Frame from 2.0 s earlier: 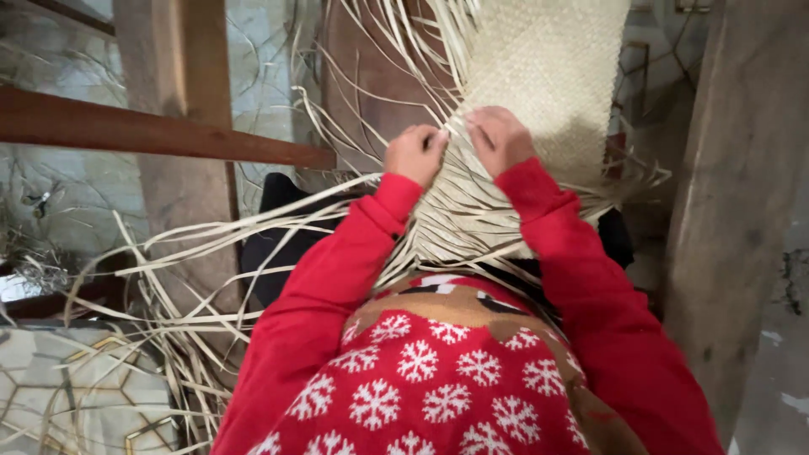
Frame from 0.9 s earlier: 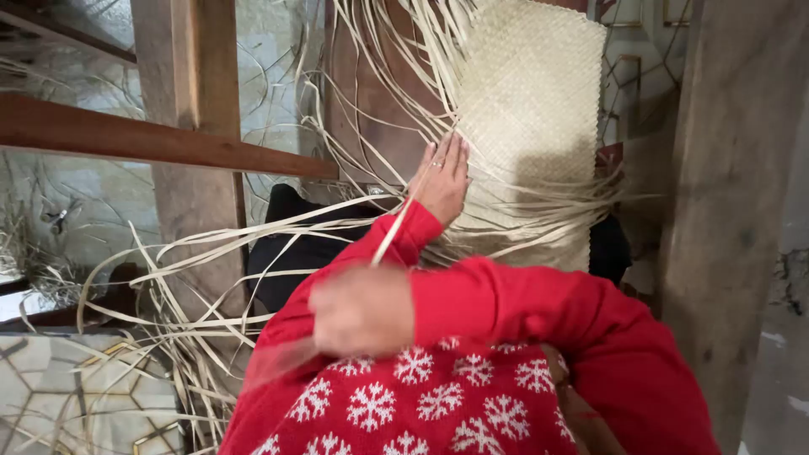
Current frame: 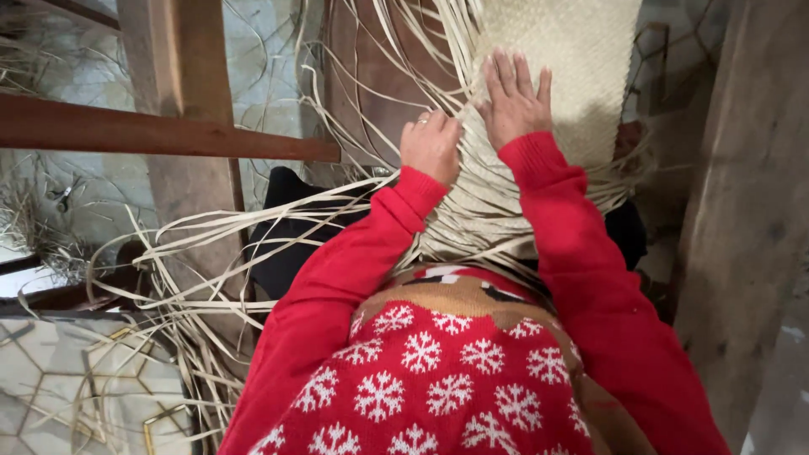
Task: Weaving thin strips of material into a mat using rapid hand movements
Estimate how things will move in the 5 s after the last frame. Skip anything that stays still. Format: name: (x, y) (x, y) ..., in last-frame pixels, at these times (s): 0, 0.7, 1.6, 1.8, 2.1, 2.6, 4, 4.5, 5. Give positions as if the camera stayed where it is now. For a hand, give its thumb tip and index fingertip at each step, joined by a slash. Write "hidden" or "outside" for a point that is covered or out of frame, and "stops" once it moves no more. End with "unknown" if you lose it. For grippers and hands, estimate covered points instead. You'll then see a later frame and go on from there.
woven straw mat with loose strip ends: (537, 111) (525, 129) (515, 147) (513, 147) (509, 154) (514, 155) (526, 148) (527, 151) (520, 143)
left hand: (449, 137)/(451, 134) (437, 161)/(437, 165) (433, 184)/(432, 190) (434, 185)/(431, 191) (434, 184)/(437, 179) (439, 187)/(440, 181) (429, 181)/(434, 180) (453, 186)/(451, 183) (448, 180)/(443, 180)
right hand: (480, 103)/(489, 61) (474, 131)/(484, 93) (434, 172)/(439, 167) (420, 172)/(428, 178) (418, 172)/(425, 175) (458, 213)/(470, 203) (459, 197)/(458, 196) (431, 177)/(440, 180) (428, 167)/(441, 152)

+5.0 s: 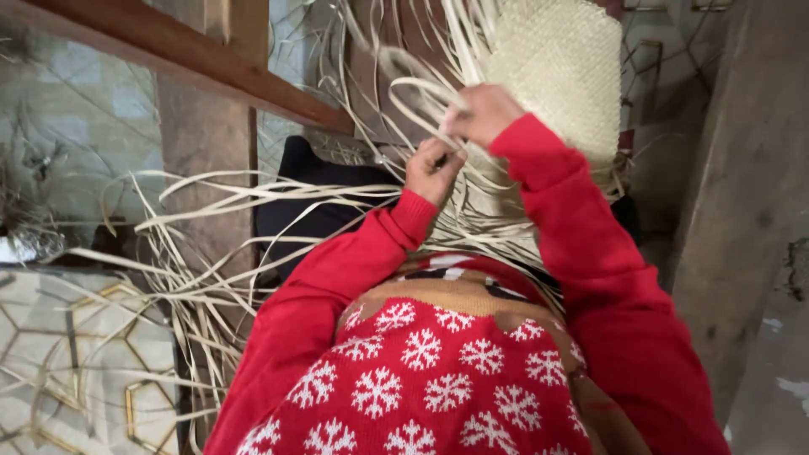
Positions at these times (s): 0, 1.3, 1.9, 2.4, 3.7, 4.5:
left hand: (464, 156)/(459, 156) (466, 145)/(451, 154) (463, 137)/(457, 129) (471, 130)/(467, 126) (471, 134)/(466, 127) (481, 124)/(480, 116)
right hand: (449, 138)/(461, 126) (430, 95)/(431, 95) (489, 158)/(514, 153) (492, 156)/(519, 149) (454, 108)/(468, 105) (502, 125)/(516, 130)

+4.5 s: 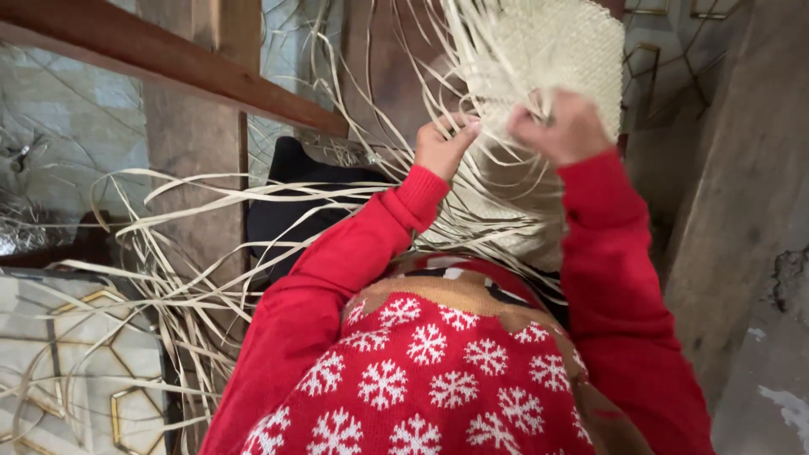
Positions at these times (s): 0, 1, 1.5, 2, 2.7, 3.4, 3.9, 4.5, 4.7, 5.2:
woven straw mat with loose strip ends: (536, 124) (531, 117) (536, 115) (533, 112) (541, 126) (549, 145) (553, 142) (551, 146) (554, 141) (555, 138)
left hand: (477, 126)/(476, 118) (477, 132)/(469, 129) (475, 123)/(464, 132) (473, 117)/(468, 107) (480, 110)/(478, 118) (347, 30)/(342, 50) (525, 169)/(531, 124) (463, 145)/(464, 134) (463, 139)/(459, 136) (462, 144)/(456, 141)
right hand: (500, 132)/(513, 138) (453, 100)/(461, 102) (472, 98)/(484, 101) (489, 81)/(489, 91) (499, 167)/(508, 127) (609, 176)/(644, 165) (661, 189)/(668, 197) (529, 154)/(532, 141) (509, 130)/(508, 115) (478, 145)/(492, 117)

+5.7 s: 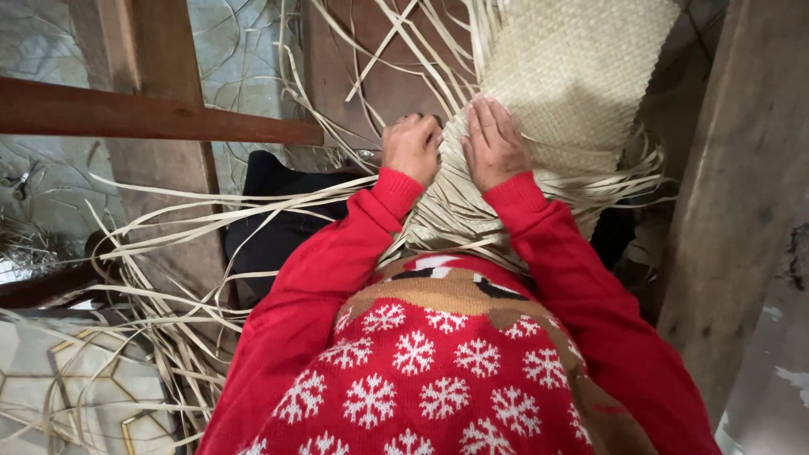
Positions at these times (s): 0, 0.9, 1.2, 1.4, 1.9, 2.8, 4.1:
woven straw mat with loose strip ends: (544, 120) (535, 106) (542, 113) (540, 108) (552, 122) (539, 111) (520, 118)
left hand: (441, 137)/(433, 140) (454, 137)/(446, 131) (475, 152)/(486, 127) (478, 154)/(483, 126) (505, 151)/(511, 138) (443, 128)/(432, 132) (436, 135)/(440, 133)
right hand: (461, 136)/(469, 108) (470, 85)/(473, 83) (457, 87)/(466, 87) (447, 93)/(455, 89) (314, 304)/(320, 299) (465, 128)/(480, 86) (437, 117)/(440, 118)

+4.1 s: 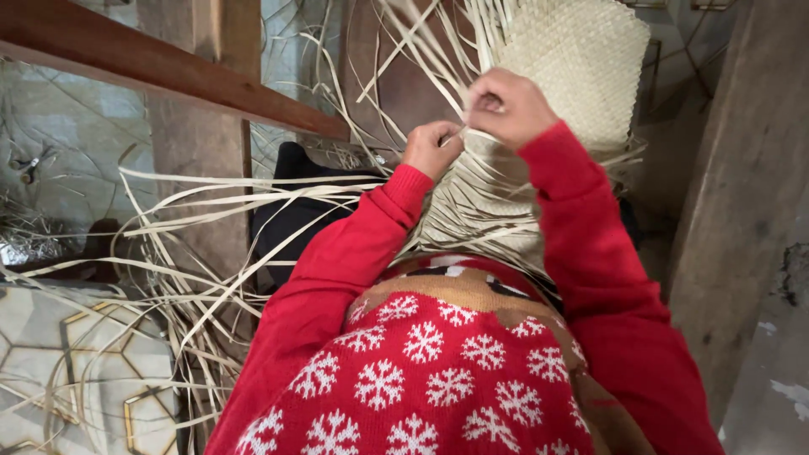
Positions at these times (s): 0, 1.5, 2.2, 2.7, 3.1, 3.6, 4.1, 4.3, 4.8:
left hand: (458, 140)/(461, 138) (469, 130)/(472, 126) (467, 136)/(467, 136) (474, 134)/(471, 125) (474, 124)/(470, 117) (481, 130)/(478, 129) (472, 121)/(470, 114) (480, 124)/(474, 123) (483, 124)/(482, 115)
right hand: (467, 119)/(470, 120) (486, 131)/(493, 129) (457, 101)/(472, 108) (492, 139)/(503, 143) (490, 138)/(505, 140) (474, 78)/(474, 72) (496, 156)/(514, 153) (490, 155)/(508, 140) (489, 104)/(496, 109)

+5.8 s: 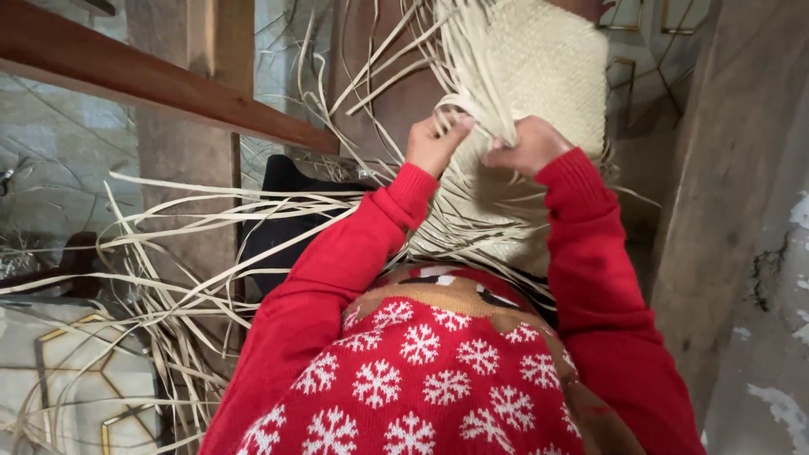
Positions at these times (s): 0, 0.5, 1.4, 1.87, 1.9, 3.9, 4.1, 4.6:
left hand: (468, 126)/(465, 124) (472, 127)/(470, 127) (471, 135)/(458, 140) (469, 134)/(464, 138) (469, 134)/(465, 137) (354, 70)/(357, 29) (435, 145)/(445, 126) (440, 144)/(435, 145)
right hand: (483, 167)/(495, 157) (493, 151)/(514, 162) (463, 94)/(479, 90) (464, 108)/(477, 86) (462, 107)/(475, 93) (601, 177)/(611, 165) (552, 146)/(550, 132) (467, 146)/(478, 115)

